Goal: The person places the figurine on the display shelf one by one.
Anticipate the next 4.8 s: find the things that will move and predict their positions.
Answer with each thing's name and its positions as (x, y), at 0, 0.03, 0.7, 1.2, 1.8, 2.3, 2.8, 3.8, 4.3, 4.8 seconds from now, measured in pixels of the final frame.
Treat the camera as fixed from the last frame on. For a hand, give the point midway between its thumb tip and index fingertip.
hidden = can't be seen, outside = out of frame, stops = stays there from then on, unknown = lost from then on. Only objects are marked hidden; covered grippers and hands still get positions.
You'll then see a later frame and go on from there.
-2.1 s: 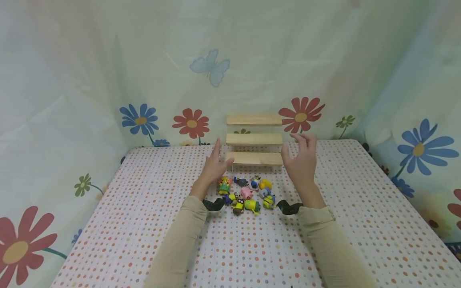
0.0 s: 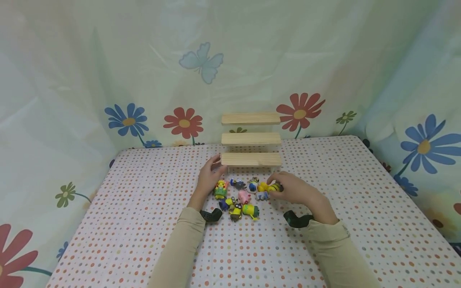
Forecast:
small yellow minion figurine in blue-grey overalls: (276, 186) (277, 185) (281, 150) (279, 152) (276, 154) (275, 154) stops
right hand: (279, 190) (279, 187) (290, 149) (289, 149) (285, 152) (284, 152) (283, 153) (266, 155) (231, 186) (230, 187)

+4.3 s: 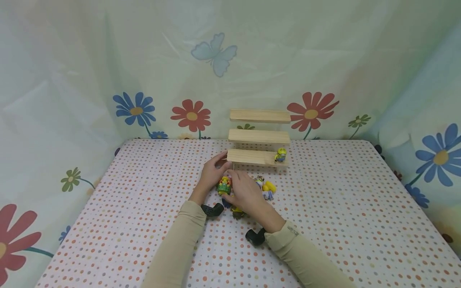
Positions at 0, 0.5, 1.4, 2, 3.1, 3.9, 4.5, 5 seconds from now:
green and yellow figurine with pink hat: (225, 186) (224, 185) (233, 174) (295, 139) (289, 137) (288, 133) stops
right hand: (236, 183) (234, 184) (242, 175) (300, 137) (296, 132) (300, 131) (299, 136) (297, 136)

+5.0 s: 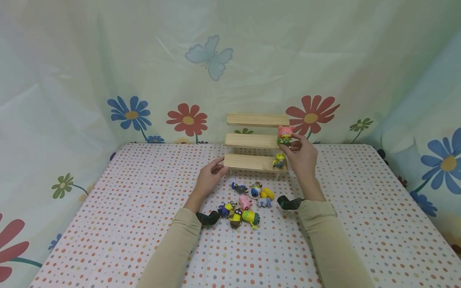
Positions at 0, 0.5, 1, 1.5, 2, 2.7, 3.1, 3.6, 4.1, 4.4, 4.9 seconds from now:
dark hooded figurine with white face: (240, 188) (240, 188) (240, 188) (240, 188) (240, 188) (240, 188) (240, 188) (240, 188) (237, 186) (237, 186) (239, 176)
right hand: (296, 140) (299, 139) (299, 137) (298, 138) (298, 140) (298, 140) (301, 140) (270, 147) (245, 187) (247, 186) (247, 177)

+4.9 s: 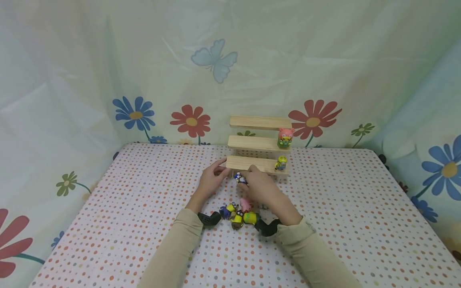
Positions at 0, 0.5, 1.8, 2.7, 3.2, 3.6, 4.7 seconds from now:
dark hooded figurine with white face: (241, 178) (248, 166) (239, 161) stops
minion figurine in dark blue outfit: (227, 210) (227, 210) (227, 210) (227, 210) (227, 210) (227, 210) (250, 168)
right hand: (249, 179) (255, 167) (247, 158) (244, 152) (237, 185) (235, 212) (256, 168)

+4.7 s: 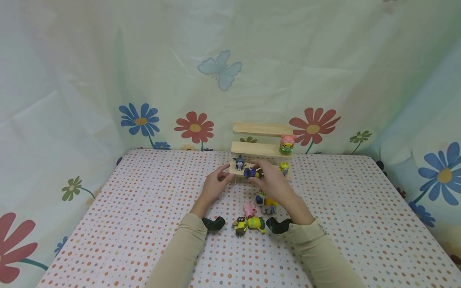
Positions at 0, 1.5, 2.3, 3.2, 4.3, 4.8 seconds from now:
right hand: (259, 172) (262, 167) (264, 162) (265, 161) (249, 203) (255, 208)

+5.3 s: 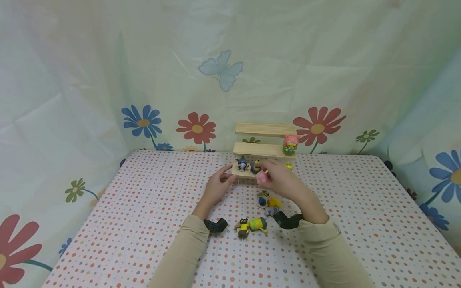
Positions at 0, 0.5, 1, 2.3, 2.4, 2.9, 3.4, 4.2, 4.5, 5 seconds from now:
pink pig figurine: (262, 178) (270, 166) (277, 160) (270, 167) stops
right hand: (266, 176) (276, 165) (282, 159) (279, 167) (279, 167) (278, 170) (277, 171) (270, 204) (269, 202) (262, 198)

